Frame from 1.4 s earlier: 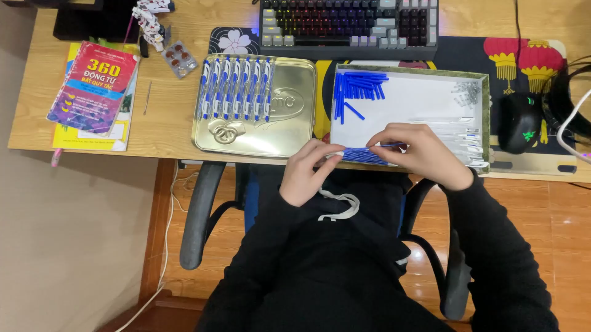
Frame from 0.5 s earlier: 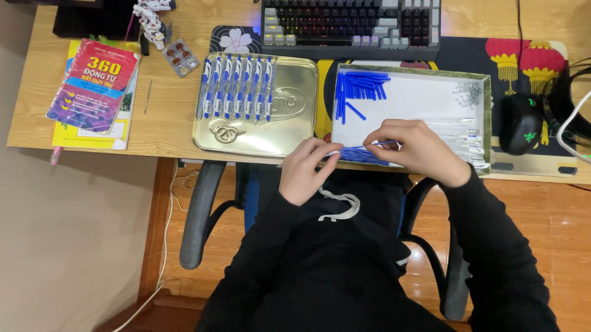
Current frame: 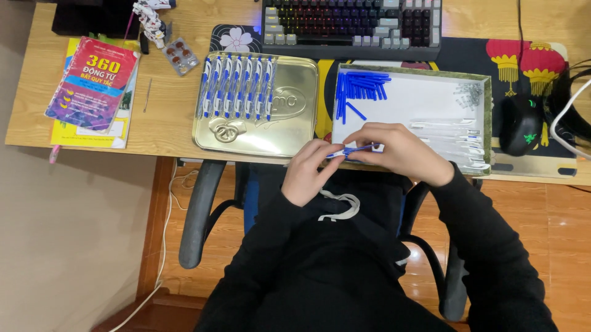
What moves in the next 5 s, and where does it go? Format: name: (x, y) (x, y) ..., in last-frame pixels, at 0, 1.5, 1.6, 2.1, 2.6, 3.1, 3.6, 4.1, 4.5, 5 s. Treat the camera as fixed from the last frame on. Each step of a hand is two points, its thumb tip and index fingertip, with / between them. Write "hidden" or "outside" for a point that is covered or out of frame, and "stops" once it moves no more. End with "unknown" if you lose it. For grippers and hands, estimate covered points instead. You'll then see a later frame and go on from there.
clear pen barrel with white clip: (334, 155) (328, 152) (331, 157) (333, 165) (332, 166) (340, 168) (337, 167) (338, 165) (350, 167) (349, 165)
blue pen plunger: (356, 111) (369, 124) (360, 144) (358, 153) (359, 158) (362, 163) (354, 164) (360, 163) (365, 163) (355, 153)
left hand: (341, 159)/(343, 147) (337, 154)/(340, 143) (343, 156)/(347, 146) (346, 165)/(347, 151) (346, 162)/(348, 154) (353, 167)/(355, 160) (351, 166)/(351, 157) (349, 164)/(347, 156) (353, 167)/(355, 160) (351, 170)/(352, 159)
right hand: (350, 155)/(343, 144) (364, 134)/(365, 125) (347, 152)/(349, 142) (347, 162)/(344, 156) (352, 167)/(346, 157) (367, 165)/(363, 159) (358, 166)/(347, 161) (356, 178)/(344, 156) (364, 168)/(359, 158) (363, 194)/(387, 122)

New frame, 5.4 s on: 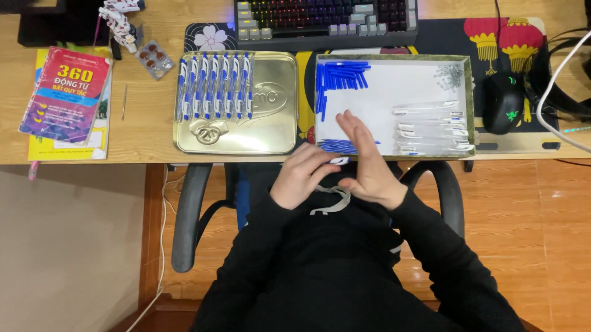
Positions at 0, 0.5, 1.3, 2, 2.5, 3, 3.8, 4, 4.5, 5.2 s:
clear pen barrel with white clip: (335, 161) (306, 135) (274, 86) (258, 72) (260, 72) (254, 86) stops
blue pen plunger: (329, 138) (319, 129) hidden hidden hidden hidden hidden hidden hidden hidden
clear pen barrel with white clip: (426, 107) (426, 107) (426, 107) (426, 107) (426, 107) (425, 107) (374, 141) (372, 141) (346, 135) (314, 163)
left hand: (337, 166)/(338, 155) (308, 141)/(305, 133) (281, 95)/(278, 93) (257, 88)/(261, 73) (252, 90)/(263, 68) (274, 127)/(287, 114) (351, 166)/(351, 146) (347, 160)/(348, 148) (322, 155)/(323, 143) (321, 157)/(324, 146)
right hand: (337, 188)/(352, 124) (352, 197)/(351, 155) (336, 204)/(331, 177) (333, 208)/(330, 179) (403, 125)/(403, 121) (424, 101)/(423, 104) (386, 134)/(386, 123) (382, 141)/(381, 126) (450, 84)/(446, 88) (450, 82)/(451, 88)

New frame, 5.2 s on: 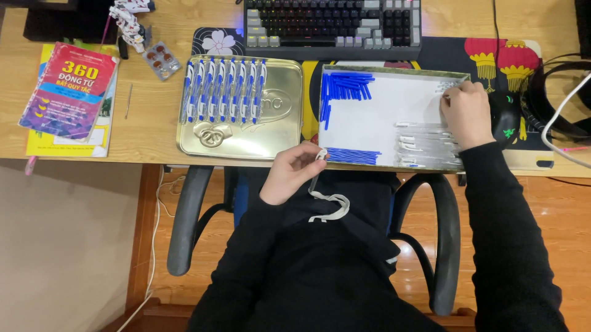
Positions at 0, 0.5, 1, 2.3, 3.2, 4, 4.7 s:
clear pen barrel with white clip: (318, 169) (315, 168) (315, 168) (331, 171) (332, 166) (327, 156) (326, 158)
left hand: (324, 163)/(327, 152) (322, 161)/(326, 152) (323, 161)/(325, 153) (340, 172)/(343, 161) (338, 169)/(340, 157) (332, 160)/(336, 150) (331, 162)/(336, 151)
right hand: (449, 97)/(450, 102) (445, 93)/(451, 101) (448, 98)/(453, 106) (352, 169)/(344, 165) (343, 165)/(341, 154) (422, 115)/(424, 118) (427, 112)/(427, 113)

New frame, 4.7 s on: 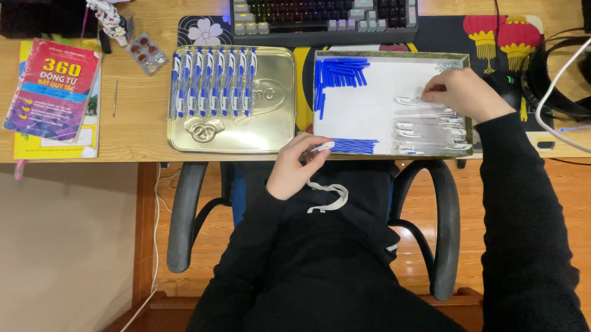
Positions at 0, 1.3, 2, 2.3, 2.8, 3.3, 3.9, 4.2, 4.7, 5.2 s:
clear pen barrel with white clip: (320, 148) (314, 146) (305, 151) (304, 150) (299, 144) (303, 149) (300, 143) stops
thin blue ink refill: hidden hidden (368, 133) (363, 136) (339, 134) (333, 137) hidden hidden hidden hidden
left hand: (326, 153)/(331, 141) (320, 150)/(323, 138) (322, 150)/(325, 144) (320, 148)/(322, 143) (313, 143)/(313, 137) (316, 148)/(320, 140) (313, 142)/(315, 136) stops
right hand: (424, 96)/(425, 97) (351, 142)/(350, 137) (367, 133)/(360, 131) (361, 138)/(354, 134) (341, 134)/(337, 132) (346, 132)/(345, 132) (345, 94)/(346, 79) (347, 92)/(345, 90) (348, 86)/(349, 82) (366, 76)/(369, 72)

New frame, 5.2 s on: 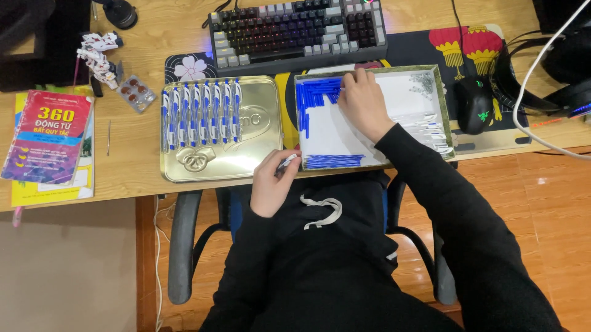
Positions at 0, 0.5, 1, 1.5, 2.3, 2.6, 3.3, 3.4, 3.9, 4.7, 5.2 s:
clear pen barrel with white clip: (286, 162) (291, 163) (293, 163) (288, 166) (303, 176) (299, 171) (306, 174) (308, 175) (308, 175) (315, 169) (288, 169)
blue pen plunger: hidden hidden (334, 77) (318, 132) (329, 166) (318, 158) (324, 167) (324, 170) (327, 169) (323, 167) (293, 159)
left hand: (299, 159)/(301, 154) (303, 161)/(306, 156) (304, 165)/(305, 156) (301, 161)/(306, 155) (317, 169)/(322, 162) (310, 166)/(317, 161) (319, 171)/(323, 164) (321, 173)/(324, 165) (321, 173)/(322, 166) (320, 170)/(320, 162) (297, 163)/(297, 160)
right hand: (345, 92)/(347, 89) (347, 87)/(348, 81) (342, 88)/(344, 87) (320, 139)/(313, 144) (326, 171)/(323, 160) (338, 165)/(325, 161) (334, 168)/(328, 164) (334, 170)/(327, 167) (332, 171)/(325, 168) (333, 171)/(319, 159) (395, 129)/(385, 116)

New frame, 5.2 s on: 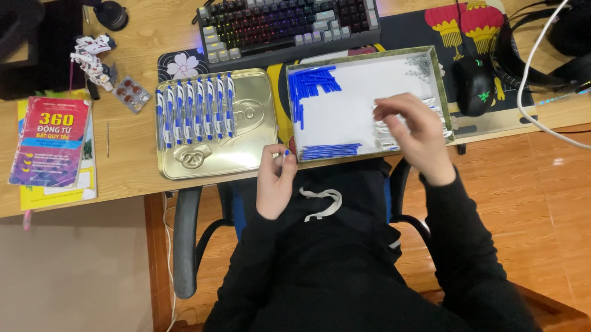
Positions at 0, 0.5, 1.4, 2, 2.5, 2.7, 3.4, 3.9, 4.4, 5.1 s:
clear pen barrel with white clip: (282, 162) (272, 178) (274, 182) stops
blue pen plunger: (286, 152) hidden hidden hidden hidden (252, 158) (251, 158) (251, 159) hidden hidden
left hand: (291, 156)/(290, 153) (249, 151)/(264, 179) (251, 151)/(260, 173) (254, 150)/(264, 173) (257, 154)/(262, 174) (249, 151)/(262, 176) (255, 157)/(261, 179) (242, 151)/(261, 179) (252, 153)/(260, 177) (254, 156)/(261, 176)
right hand: (386, 116)/(376, 104) (491, 69)/(492, 61) (476, 74)/(492, 60) (463, 88)/(481, 64) stops

